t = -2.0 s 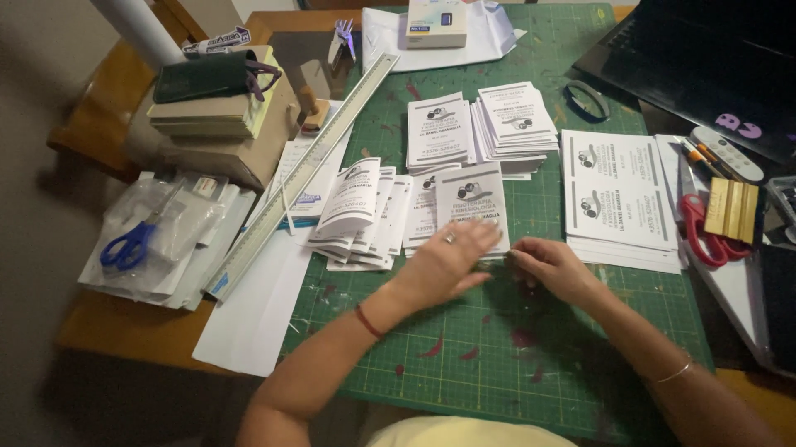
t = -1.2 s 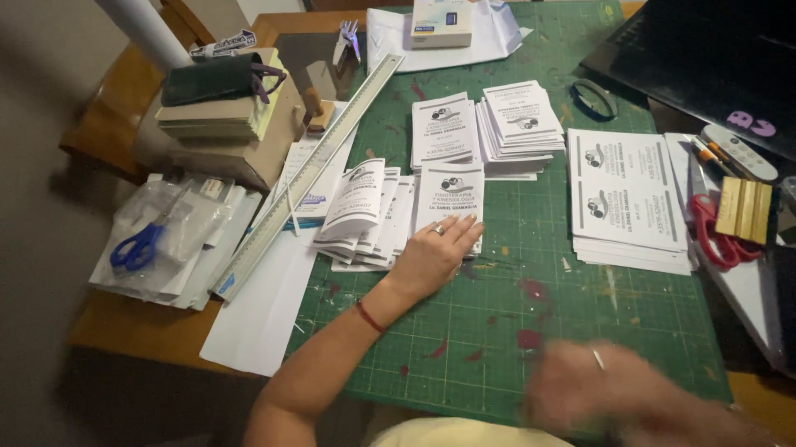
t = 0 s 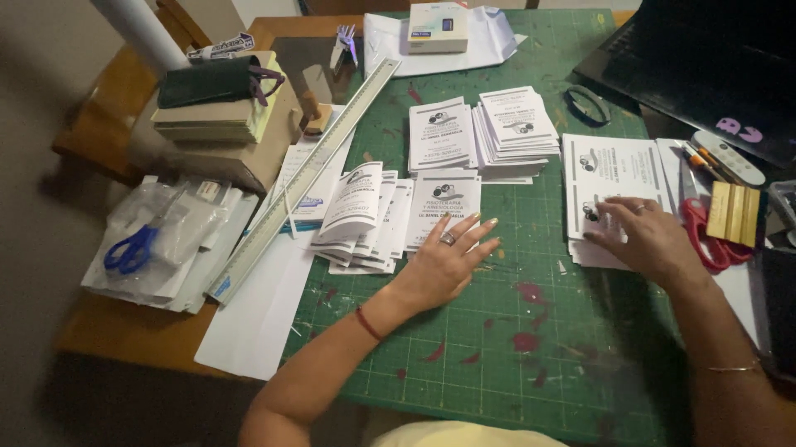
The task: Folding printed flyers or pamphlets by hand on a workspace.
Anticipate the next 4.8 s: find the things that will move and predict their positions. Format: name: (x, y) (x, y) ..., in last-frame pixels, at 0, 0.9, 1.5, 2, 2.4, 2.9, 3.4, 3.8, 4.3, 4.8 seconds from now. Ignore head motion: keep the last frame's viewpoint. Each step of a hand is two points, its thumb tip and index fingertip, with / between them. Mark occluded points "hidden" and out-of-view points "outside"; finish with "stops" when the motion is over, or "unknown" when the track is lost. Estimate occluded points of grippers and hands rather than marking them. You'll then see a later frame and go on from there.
printed flyer sheet: (616, 192) (615, 187) (565, 248) (555, 262) (514, 290) (510, 266) (517, 264) (520, 258) (522, 252) (515, 254)
left hand: (471, 271)/(497, 243) (471, 270)/(498, 247) (498, 272)/(470, 202) (489, 264)/(497, 264) (475, 248)/(498, 255) (489, 266)/(504, 252) (481, 254)/(490, 247) (480, 250)/(484, 244) (475, 243)/(483, 235) (475, 243)/(482, 238)
right hand: (588, 237)/(598, 203) (598, 227)/(604, 224) (658, 211)/(643, 211) (608, 220)/(609, 209) (535, 286)/(513, 256) (531, 276)/(523, 237) (533, 272)/(534, 250) (534, 266)/(538, 254) (540, 255)/(541, 243) (540, 257)/(538, 242)

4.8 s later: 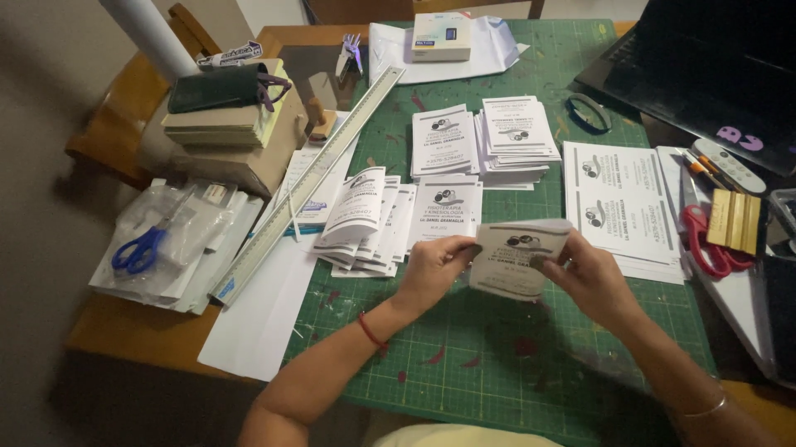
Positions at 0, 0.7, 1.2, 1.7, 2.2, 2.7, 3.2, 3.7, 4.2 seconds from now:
printed flyer sheet: (516, 260) (517, 257) (517, 256) (516, 258) (509, 265) (508, 270) (504, 266) (497, 253) (487, 231)
left hand: (476, 249)/(483, 243) (476, 249)/(483, 244) (476, 250)/(483, 243) (477, 251)/(484, 245) (473, 245)/(480, 242) (475, 246)/(480, 245) (469, 241)/(475, 239) (460, 231)/(465, 229) (446, 222)/(453, 218)
right hand: (541, 263)/(539, 249) (542, 262)/(538, 245) (541, 263)/(538, 243) (539, 263)/(535, 244) (551, 259)/(547, 260) (557, 256)/(552, 263) (536, 268)/(536, 282) (523, 280)/(526, 290) (525, 270)/(526, 288)

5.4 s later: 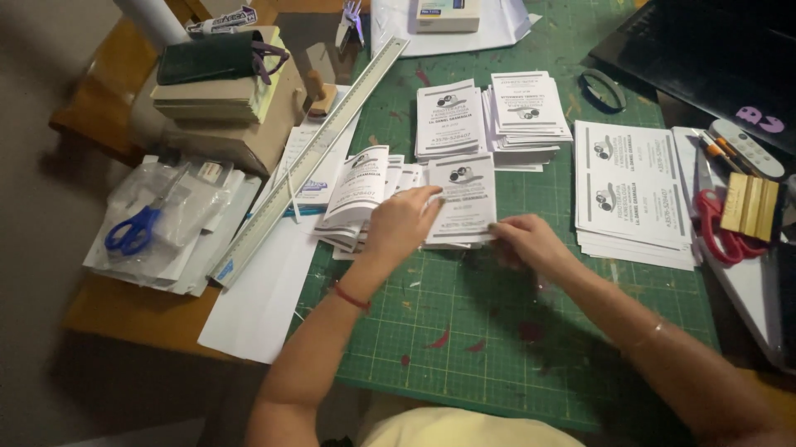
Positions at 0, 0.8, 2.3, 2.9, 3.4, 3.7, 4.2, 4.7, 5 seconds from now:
printed flyer sheet: (461, 196) (453, 196) (458, 192) (444, 196) hidden hidden hidden hidden hidden
small stack of folded flyers: (453, 216) (452, 212) (458, 204) (444, 209) (409, 194) (408, 188) (427, 183) (435, 183) hidden
fanned pile of folded flyers: (363, 202) (363, 202) (370, 202) (374, 198) (368, 202) (371, 203) (390, 203) (398, 203) (426, 212)
left hand: (442, 202)/(444, 192) (445, 226)/(441, 197) (415, 233)/(391, 168) (390, 216)/(379, 157) (392, 182)/(374, 159) (380, 184)/(374, 167) (393, 201)/(399, 195) (389, 199)/(383, 174) (411, 201)/(371, 154)
right hand: (491, 231)/(493, 249) (497, 185)/(489, 183) (468, 207)/(481, 169) (449, 215)/(463, 175) (384, 182)/(402, 178) (374, 203)/(402, 173) (388, 190)/(424, 162) (401, 204)/(428, 159) (447, 213)/(463, 168)

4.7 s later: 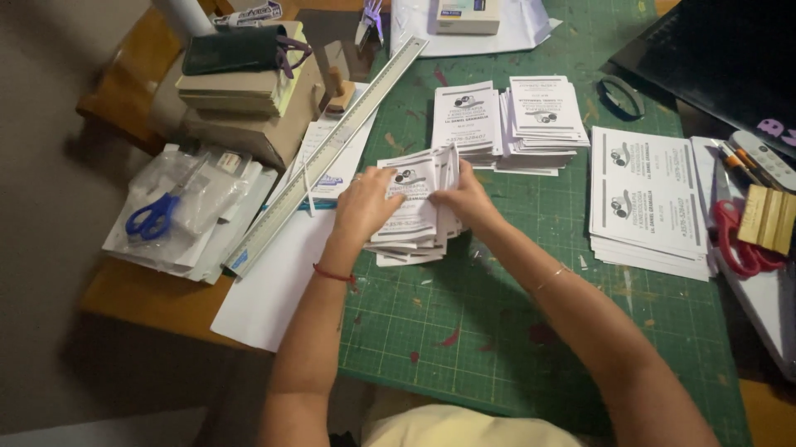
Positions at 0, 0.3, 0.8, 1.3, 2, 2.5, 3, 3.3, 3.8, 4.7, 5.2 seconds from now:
fanned pile of folded flyers: (412, 205) (440, 215) (484, 209) (494, 194) (490, 197) (493, 205) (494, 219) (494, 225) (492, 238) (491, 249) (495, 248)
left hand: (402, 200)/(397, 175) (425, 203)/(387, 154) (461, 200)/(453, 178) (462, 192)/(453, 175) (467, 199)/(465, 184) (485, 215)/(474, 173) (486, 227)/(480, 189) (477, 212)/(489, 201) (480, 224)/(486, 213) (483, 226)/(485, 207) (488, 227)/(476, 182)
right hand: (415, 206)/(443, 162) (462, 216)/(479, 172) (505, 212)/(528, 168) (510, 210)/(524, 165) (504, 220)/(520, 181) (491, 233)/(496, 191) (487, 230)/(546, 160) (501, 232)/(552, 171) (501, 230)/(497, 206) (519, 210)/(543, 155) (507, 223)/(518, 176)

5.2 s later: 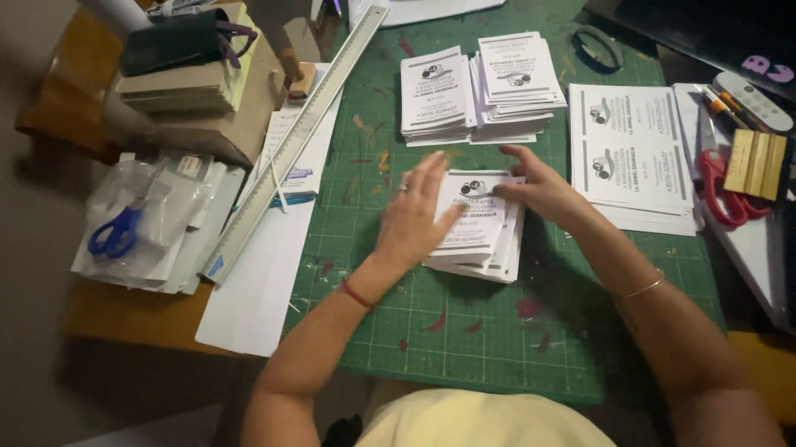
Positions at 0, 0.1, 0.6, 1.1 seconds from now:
left hand: (465, 205)/(449, 158) (496, 251)/(488, 189) (494, 255)/(493, 204) (479, 252)/(495, 219)
right hand: (485, 198)/(494, 147) (484, 196)/(492, 151) (522, 193)/(519, 163) (518, 230)/(499, 204)

